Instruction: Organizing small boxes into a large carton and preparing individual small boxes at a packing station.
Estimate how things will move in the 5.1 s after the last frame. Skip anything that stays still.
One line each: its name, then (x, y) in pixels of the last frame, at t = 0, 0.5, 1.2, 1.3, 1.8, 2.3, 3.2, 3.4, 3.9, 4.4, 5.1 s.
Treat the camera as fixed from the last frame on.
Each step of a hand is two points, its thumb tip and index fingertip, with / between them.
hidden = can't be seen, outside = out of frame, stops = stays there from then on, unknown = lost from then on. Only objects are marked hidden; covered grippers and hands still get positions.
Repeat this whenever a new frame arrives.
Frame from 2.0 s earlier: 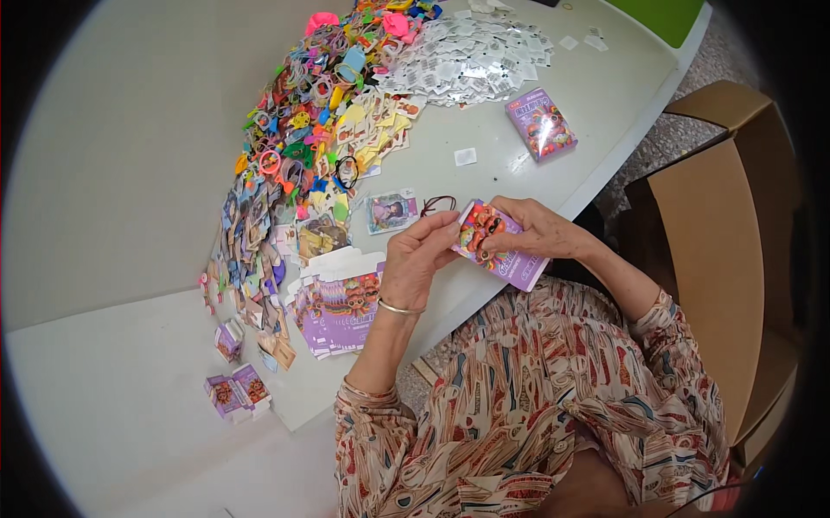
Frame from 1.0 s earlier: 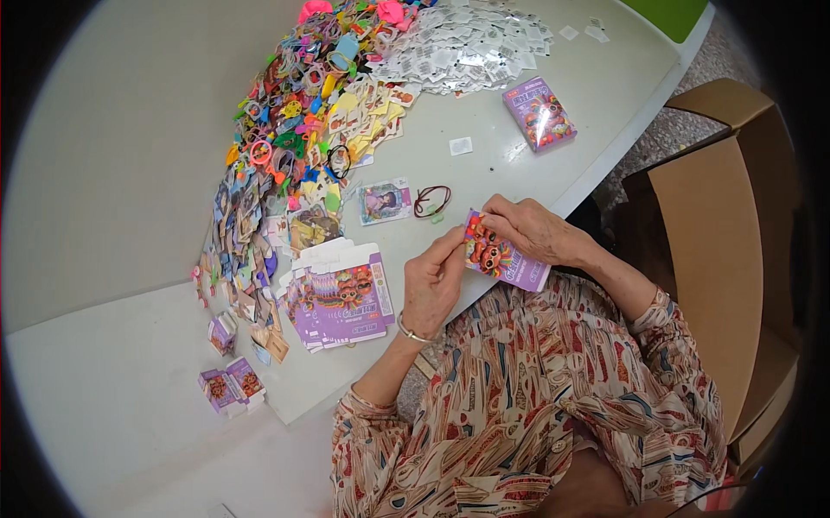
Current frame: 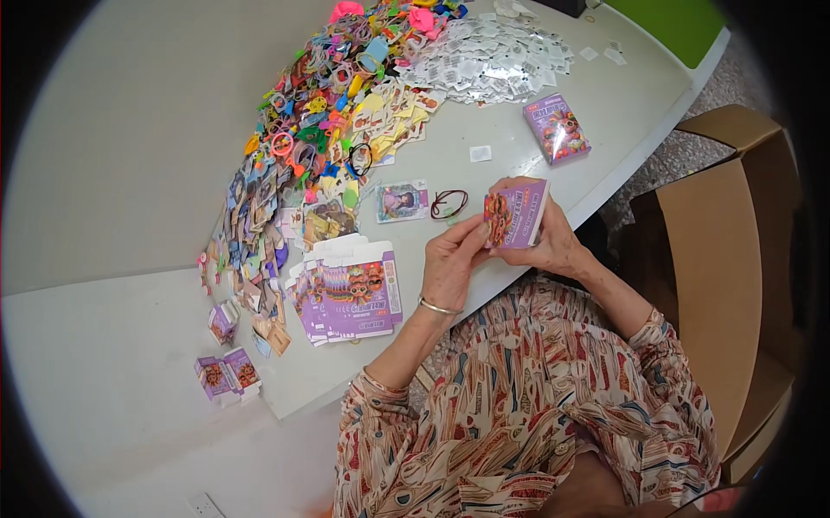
purple printed small box: (515, 214) (547, 188) (523, 192) (519, 190) (495, 162) (492, 166) (498, 173) (497, 174) (468, 173) (489, 164) (479, 176)
pastel character card: (402, 201) (402, 201) (402, 201) (402, 201) (402, 201) (402, 201) (402, 201) (402, 201) (405, 200) (408, 200) (431, 172)
small white sachet: hidden hidden hidden hidden (417, 104) (454, 150) hidden hidden hidden hidden hidden
left hand: (481, 226)/(487, 213) (473, 152)/(469, 138) (465, 71)/(463, 66) (454, 70)/(450, 65) (405, 96)/(403, 90) (443, 137)/(443, 129) (375, 125)/(364, 122) (361, 120)/(356, 120) (416, 143)/(413, 139) (403, 207)/(391, 182) (410, 159)/(410, 145)
right hand: (499, 253)/(502, 187) (527, 224)/(539, 162) (515, 222)/(530, 164) (512, 221)/(527, 163) (497, 200)/(514, 153) (498, 202)/(515, 157) (505, 207)/(519, 159) (503, 208)/(516, 159) (479, 207)/(493, 163) (494, 197)/(512, 153) (493, 209)/(501, 153)

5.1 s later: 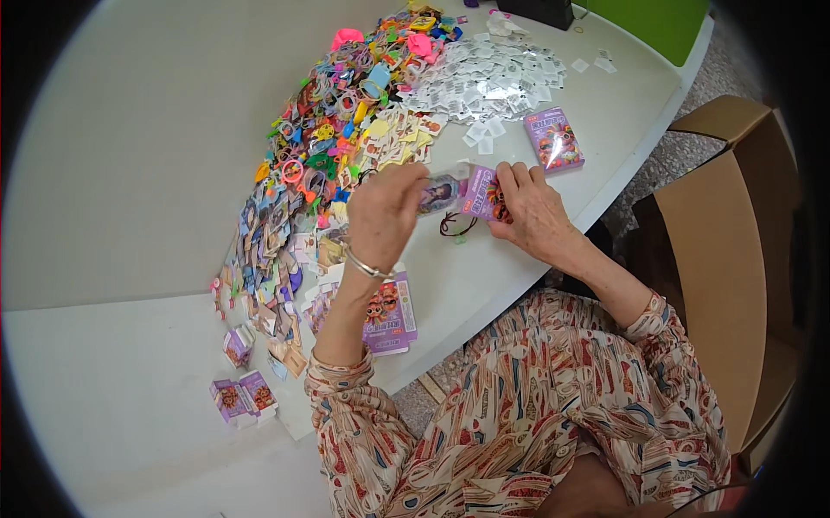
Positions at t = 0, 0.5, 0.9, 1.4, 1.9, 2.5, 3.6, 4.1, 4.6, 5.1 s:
purple printed small box: (485, 194) (498, 178) (491, 188) (476, 203) (464, 193) (466, 190) (470, 203) (473, 207) (481, 199) (476, 201)
left hand: (419, 181)/(419, 168) (453, 228)/(452, 209) (434, 220)/(434, 207) (441, 198)/(442, 181) (349, 178)/(343, 172) (330, 154)/(327, 150) (433, 200)/(430, 186) (449, 203)/(447, 191) (473, 219)/(473, 188) (461, 199)/(459, 184)
right hand: (500, 225)/(504, 170) (498, 214)/(518, 165) (496, 220)/(511, 171) (485, 235)/(495, 186) (470, 226)/(485, 179) (472, 225)/(489, 183) (475, 236)/(484, 168) (475, 236)/(482, 173) (474, 234)/(489, 171) (469, 233)/(482, 177)

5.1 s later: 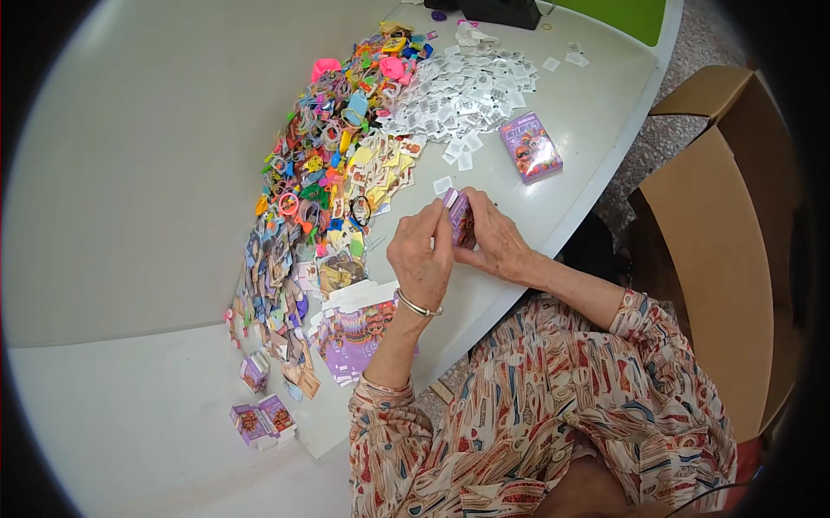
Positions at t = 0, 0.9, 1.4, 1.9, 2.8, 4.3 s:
purple printed small box: (459, 218) (456, 225) (455, 223) (460, 219) (536, 133) (536, 133)
purple printed small box: (373, 326) (373, 326) (373, 326) (373, 326) (394, 311) (495, 262)
left hand: (444, 218)/(441, 204) (445, 244)/(440, 219) (452, 249)/(449, 218) (457, 242)/(453, 220) (392, 293)/(378, 289) (464, 275)/(463, 225)
right hand: (459, 248)/(464, 193) (460, 254)/(467, 197) (454, 258)/(465, 194) (463, 251)/(468, 193) (452, 285)/(457, 235) (493, 291)/(487, 257)

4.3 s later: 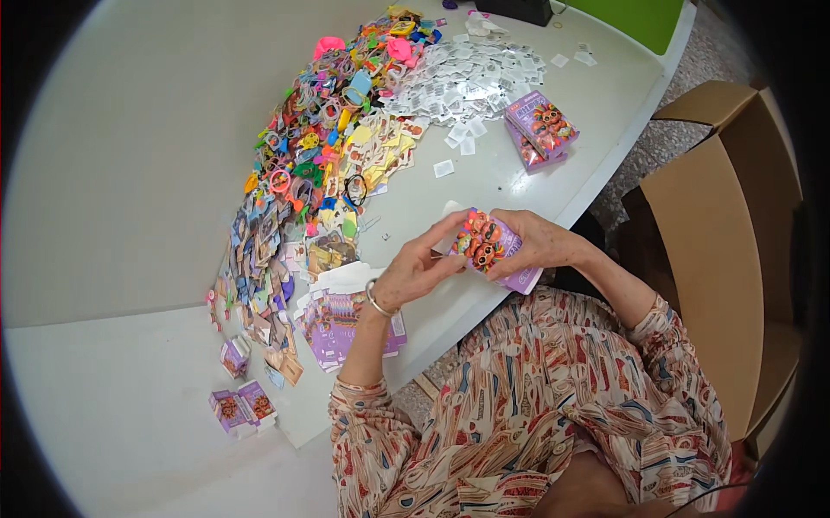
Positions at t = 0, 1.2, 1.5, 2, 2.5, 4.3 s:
purple printed small box: (495, 249) (500, 246) (499, 235) (528, 205) (515, 217) (470, 203)
left hand: (461, 261)/(462, 210) (459, 242)/(465, 224) (454, 225)/(458, 209) (486, 202)/(494, 194) (442, 164)/(434, 159) (427, 183)/(428, 176)
right hand: (491, 278)/(485, 245) (491, 274)/(496, 235) (499, 262)/(498, 199) (501, 243)/(545, 156) (493, 251)/(510, 186) (462, 233)/(480, 177)

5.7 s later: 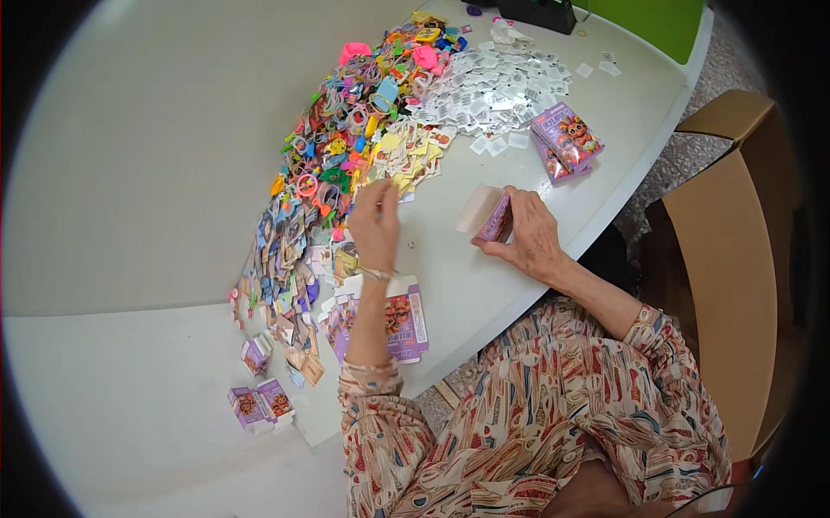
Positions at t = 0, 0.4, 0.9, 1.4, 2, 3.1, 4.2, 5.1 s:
light green piece: (370, 240) (370, 240) (370, 240) (370, 240) (371, 232) (478, 218) hidden hidden
purple balloon: (311, 291) (311, 291) (311, 291) (311, 291) (311, 291) (311, 291) (311, 291) (417, 240)
left hand: (399, 196)/(394, 188) (370, 199)/(365, 196) (416, 193)/(423, 177) (441, 215)/(444, 200) (369, 242)/(362, 232) (443, 227)/(444, 212) (294, 306)/(290, 302) (411, 246)/(419, 221)

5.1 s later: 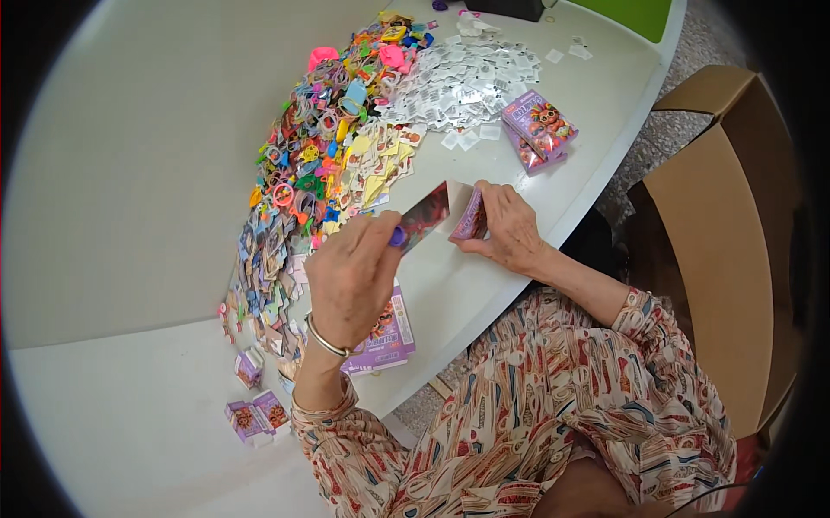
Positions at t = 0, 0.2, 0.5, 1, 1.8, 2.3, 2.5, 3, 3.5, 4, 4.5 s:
dark red picture card: (423, 215) (440, 214) (444, 210) (449, 205) (459, 204) (454, 200) (453, 204) (458, 202) hidden hidden hidden
purple balloon: (396, 238) (409, 284) (394, 260) (372, 225) (365, 227) stops
left hand: (388, 245)/(394, 219) (413, 222)/(413, 217) (463, 200)/(465, 195) (382, 217)/(375, 193) (440, 216)/(438, 212) (438, 217)/(436, 213) (434, 226)/(431, 218) (433, 212)/(435, 208) (446, 224)/(445, 219) (444, 220)/(442, 208) (441, 220)/(442, 209)
right hand: (463, 247)/(478, 184) (464, 248)/(475, 189) (459, 245)/(472, 188) (461, 247)/(477, 173) (458, 245)/(471, 177) (460, 245)/(471, 178) (459, 246)/(472, 177) (462, 246)/(470, 178) (464, 248)/(474, 184) (461, 246)/(459, 186) (463, 244)/(462, 187)

